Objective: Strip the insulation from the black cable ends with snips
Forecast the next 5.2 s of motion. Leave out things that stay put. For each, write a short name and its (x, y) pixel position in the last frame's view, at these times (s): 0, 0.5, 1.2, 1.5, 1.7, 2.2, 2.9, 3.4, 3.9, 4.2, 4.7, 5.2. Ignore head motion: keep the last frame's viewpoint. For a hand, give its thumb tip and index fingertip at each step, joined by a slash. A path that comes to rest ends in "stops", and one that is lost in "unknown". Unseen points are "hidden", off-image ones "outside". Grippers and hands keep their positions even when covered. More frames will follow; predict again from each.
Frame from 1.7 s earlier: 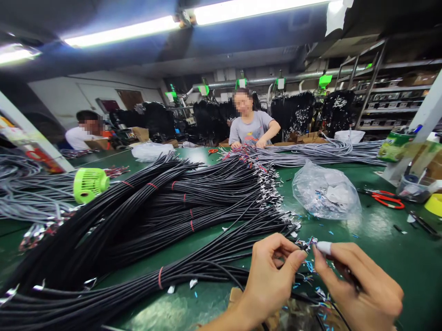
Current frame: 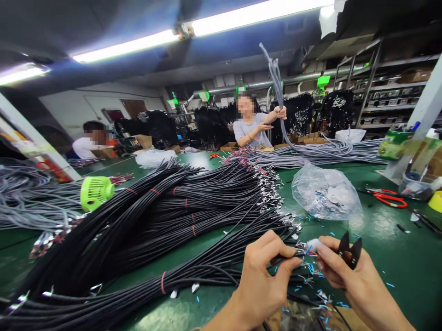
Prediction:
black thread snips: (349, 254) (346, 258) (342, 264) (340, 267) (342, 267) (343, 264) (330, 252) (340, 251) (334, 261) (350, 251) (337, 256) (349, 259)
left hand: (295, 257)/(296, 266) (289, 251)/(291, 258) (286, 254)/(293, 259) (286, 251)/(291, 252) (289, 251)/(291, 257) (297, 250)/(298, 277) (303, 253)/(302, 274) (299, 250)/(295, 274) (307, 250)/(297, 281) (302, 245)/(292, 277) (308, 251)/(297, 277) (303, 247)/(296, 269)
right hand: (314, 247)/(312, 259) (314, 250)/(307, 232) (308, 255)/(294, 248) (309, 253)/(298, 251) (311, 254)/(301, 250) (314, 254)/(311, 251) (310, 253)/(306, 258) (316, 238)/(325, 250) (314, 253)/(319, 261) (324, 239)/(327, 242) (313, 248)/(320, 256) (315, 248)/(313, 231)

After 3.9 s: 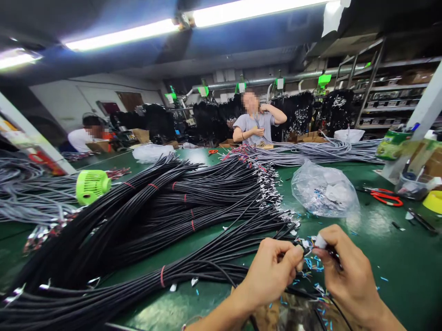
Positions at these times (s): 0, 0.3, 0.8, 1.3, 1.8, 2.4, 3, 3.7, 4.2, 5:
black thread snips: (335, 256) (350, 246) (338, 251) (349, 254) (347, 255) (341, 275) (338, 260) (344, 261) (343, 255) (357, 281)
black cable: (301, 247) (297, 243) (301, 254) (299, 242) (301, 243) (298, 240) (301, 242) (300, 244) (305, 262) (311, 254)
left hand: (309, 244)/(298, 274) (304, 240)/(294, 270) (310, 246)/(298, 271) (305, 242)/(297, 263) (305, 246)/(301, 266) (301, 239)/(294, 257) (306, 247)/(297, 261) (302, 250)/(295, 259) (314, 268)/(321, 258) (315, 269)/(305, 273)
right hand: (315, 248)/(320, 255) (326, 235)/(328, 237) (314, 243)/(321, 251) (316, 243)/(314, 227) (313, 241)/(312, 232) (313, 253)/(312, 246) (309, 247)/(309, 257) (313, 251)/(311, 261) (317, 266)/(313, 271) (328, 260)/(324, 254)

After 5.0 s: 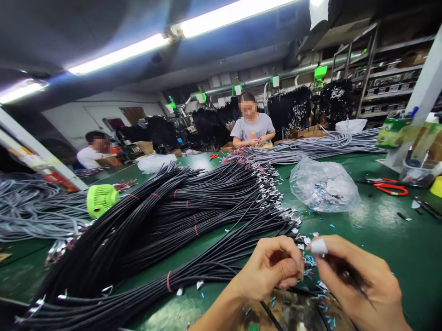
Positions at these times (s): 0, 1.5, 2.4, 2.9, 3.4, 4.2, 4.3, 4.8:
black thread snips: (347, 276) (338, 239) (327, 261) (335, 262) (330, 267) (327, 265) (329, 266) (325, 254)
black cable: hidden (281, 229) (294, 238) (290, 233) stops
left hand: (302, 266)/(296, 271) (280, 234)/(285, 233) (298, 233)/(300, 255) (296, 234)/(293, 243) (285, 235)/(287, 246) (286, 231)/(290, 256) stops
right hand: (320, 256)/(314, 251) (318, 230)/(312, 230) (320, 248)/(304, 235) (311, 247)/(304, 235) (306, 256)/(297, 237) (307, 253)/(297, 232) (306, 253)/(297, 232) (305, 245)/(296, 234)

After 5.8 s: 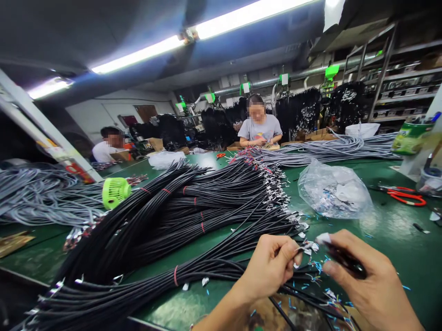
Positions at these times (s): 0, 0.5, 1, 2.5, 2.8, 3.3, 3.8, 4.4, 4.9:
black thread snips: (347, 263) (345, 274) (345, 286) (344, 250) (341, 267) (341, 269) (339, 267) (342, 268) (350, 252)
black cable: (299, 247) (305, 252) (308, 248) (306, 260) (301, 252) (300, 251) (299, 251) (299, 248) (308, 253)
left hand: (304, 240)/(297, 268) (316, 251)/(306, 276) (304, 254)/(308, 264) (316, 264)/(303, 268) (298, 253)/(303, 261) (296, 253)/(299, 259) (293, 251)/(299, 259) (303, 244)/(300, 270) (309, 259)/(311, 267)
right hand: (319, 257)/(317, 246) (325, 259)/(315, 258) (320, 262)/(318, 269) (316, 252)/(321, 265) (309, 264)/(315, 274) (314, 259)/(300, 247) (312, 257)/(301, 244) (315, 258)/(307, 250) (315, 248)/(322, 257)

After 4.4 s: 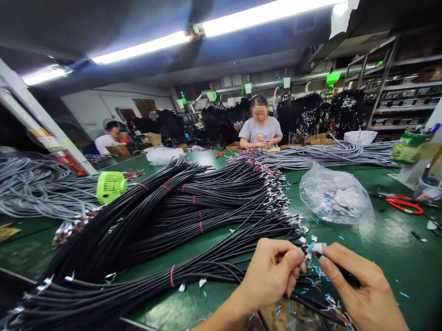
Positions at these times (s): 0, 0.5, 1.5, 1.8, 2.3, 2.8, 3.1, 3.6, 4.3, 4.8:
black thread snips: (347, 275) (355, 258) (426, 243) (353, 258) (363, 261) (362, 269) (352, 253) (368, 263) (367, 270) (361, 287)
black cable: (304, 252) (312, 258) (306, 256) (313, 258) (306, 250) (310, 254) (314, 258) (308, 250) stops
left hand: (310, 248)/(305, 275) (313, 264)/(315, 272) (317, 254)/(310, 282) (316, 259)/(315, 282) (312, 248)/(310, 275) (313, 257)/(313, 276) (315, 258)/(316, 284) (314, 249)/(309, 276) (313, 250)/(313, 277) (315, 254)/(313, 277)
right hand: (320, 263)/(311, 254) (319, 253)/(327, 262) (359, 234)/(361, 239) (317, 255)/(323, 271) (337, 245)/(335, 247) (323, 257)/(327, 267) (328, 259)/(327, 263) (326, 253)/(324, 242) (329, 255)/(328, 237) (328, 260)/(326, 250)

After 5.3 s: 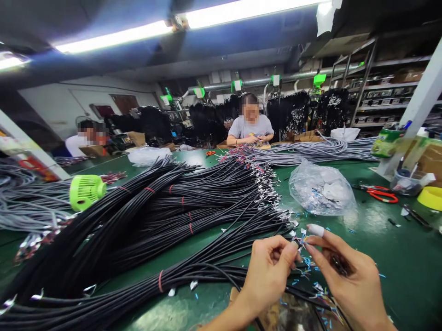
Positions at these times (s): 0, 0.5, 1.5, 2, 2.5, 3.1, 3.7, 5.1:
black thread snips: (340, 264) (346, 263) (349, 272) (336, 254) (333, 264) (332, 266) (337, 262) (325, 246)
black cable: (296, 242) (299, 247) (300, 247) (294, 247) (289, 247) (289, 248) (296, 244) (297, 246)
left hand: (300, 242)/(300, 265) (308, 253)/(296, 264) (307, 254)/(302, 263) (290, 247)/(293, 261) (281, 246)/(291, 254) (282, 249)/(291, 252) (294, 243)/(297, 276) (298, 248)/(302, 261)
right hand: (311, 247)/(310, 229) (313, 248)/(316, 231) (315, 251)/(315, 239) (307, 246)/(306, 244) (306, 255)/(297, 244) (305, 255)/(296, 246) (308, 252)/(303, 251) (303, 246)/(303, 250)

